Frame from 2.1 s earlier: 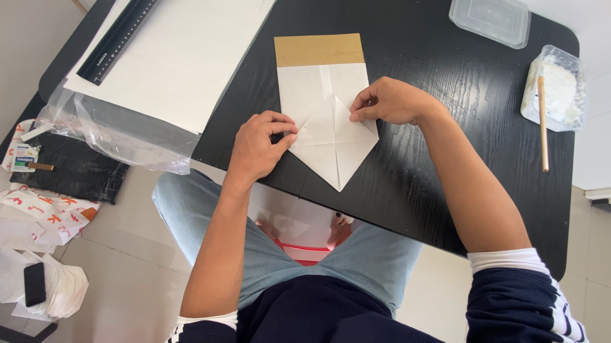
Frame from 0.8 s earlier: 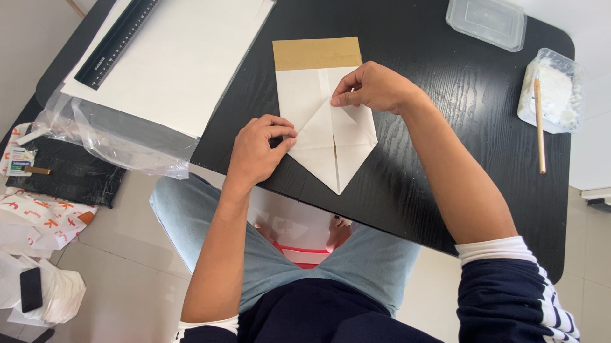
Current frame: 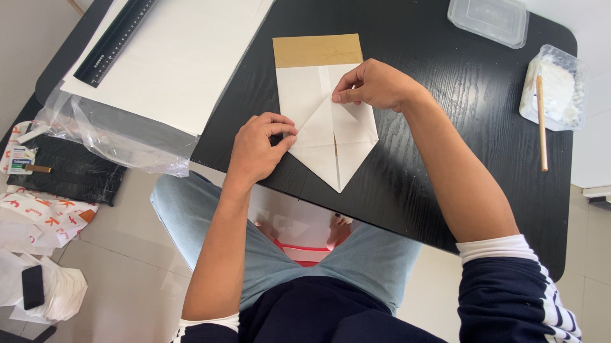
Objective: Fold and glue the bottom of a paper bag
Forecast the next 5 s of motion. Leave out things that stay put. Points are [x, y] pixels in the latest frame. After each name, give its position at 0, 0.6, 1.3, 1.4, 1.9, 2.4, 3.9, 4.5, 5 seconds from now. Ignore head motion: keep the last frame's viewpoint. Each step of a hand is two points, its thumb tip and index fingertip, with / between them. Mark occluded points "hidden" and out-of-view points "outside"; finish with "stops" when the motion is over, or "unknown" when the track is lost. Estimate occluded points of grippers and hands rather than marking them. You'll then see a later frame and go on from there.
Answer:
left hand: [294, 137]/[297, 134] [294, 136]/[297, 134] [294, 137]/[297, 135] [292, 139]/[295, 137] [296, 139]/[291, 142] [351, 102]/[346, 97] [336, 102]/[337, 95] [326, 86]/[319, 92] [338, 98]/[329, 99]
right hand: [334, 99]/[336, 104] [333, 96]/[335, 103] [335, 95]/[337, 103] [348, 103]/[346, 105] [372, 130]/[371, 127] [366, 131]/[373, 134] stops

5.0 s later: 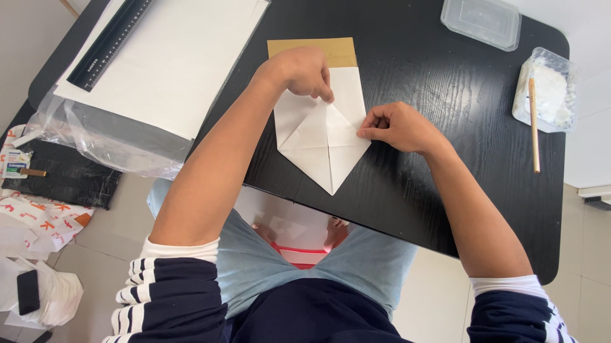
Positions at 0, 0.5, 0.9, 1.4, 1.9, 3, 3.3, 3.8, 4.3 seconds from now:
left hand: [330, 100]/[321, 101] [325, 101]/[325, 101] [338, 106]/[339, 103] [348, 125]/[356, 121] [333, 110]/[342, 101] [294, 114]/[294, 114] [297, 134]/[295, 130] [300, 130]/[299, 128] [300, 131]/[301, 129]
right hand: [359, 134]/[366, 137] [360, 134]/[366, 137] [359, 134]/[365, 138] [362, 136]/[364, 133] [358, 134]/[366, 137] [361, 134]/[364, 131] [356, 129]/[356, 124] stops

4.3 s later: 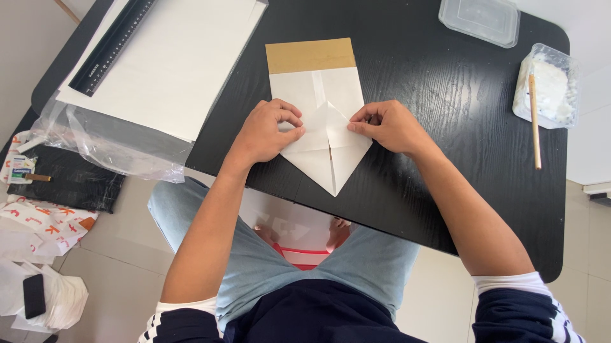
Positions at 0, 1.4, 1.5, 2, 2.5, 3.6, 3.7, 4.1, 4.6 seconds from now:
right hand: [354, 129]/[352, 124] [353, 129]/[352, 124] [353, 129]/[352, 124] [353, 128]/[351, 123] [353, 128]/[351, 123] [319, 130]/[315, 110] [312, 133]/[307, 116] [316, 121]/[320, 123] [320, 122]/[325, 117]

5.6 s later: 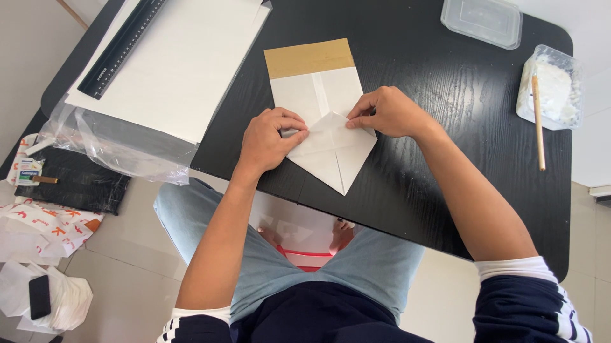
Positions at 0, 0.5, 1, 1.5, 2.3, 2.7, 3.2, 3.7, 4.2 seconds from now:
right hand: [349, 126]/[348, 119] [335, 118]/[334, 113] [327, 119]/[328, 112] [327, 114]/[326, 111] [340, 123]/[339, 112] [354, 125]/[353, 119] [352, 126]/[350, 122] [354, 128]/[349, 125] [355, 137]/[349, 128]

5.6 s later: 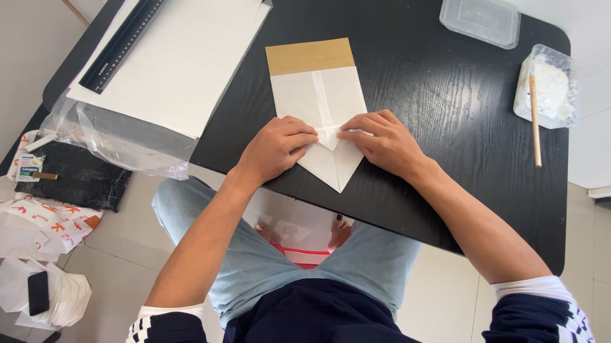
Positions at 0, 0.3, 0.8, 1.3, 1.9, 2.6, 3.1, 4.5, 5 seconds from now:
left hand: [305, 142]/[316, 143] [306, 142]/[316, 144] [311, 142]/[319, 147] [313, 142]/[324, 149] [313, 143]/[322, 149] [302, 138]/[319, 126] [303, 137]/[310, 135] stops
right hand: [356, 132]/[345, 136] [352, 133]/[344, 141] [352, 138]/[339, 144] [354, 146]/[338, 150] [352, 150]/[332, 152] [387, 140]/[369, 131] [528, 146]/[552, 103] unknown

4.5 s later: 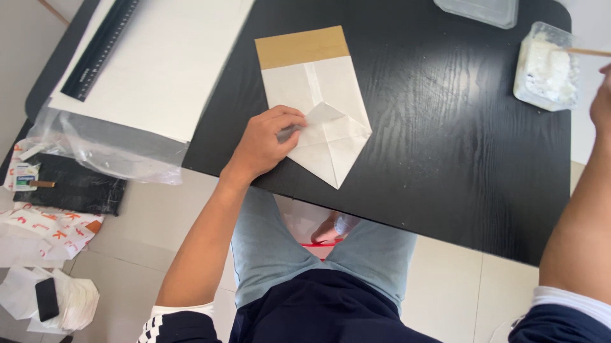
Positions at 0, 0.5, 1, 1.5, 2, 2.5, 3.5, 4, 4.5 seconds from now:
wooden glue brush: hidden hidden hidden [461, 131] [397, 155] [378, 163] [363, 168] [357, 169] [353, 170]
left hand: [296, 131]/[305, 126] [299, 128]/[303, 127] [294, 124]/[298, 122] [295, 124]/[298, 111] [295, 124]/[298, 116] stops

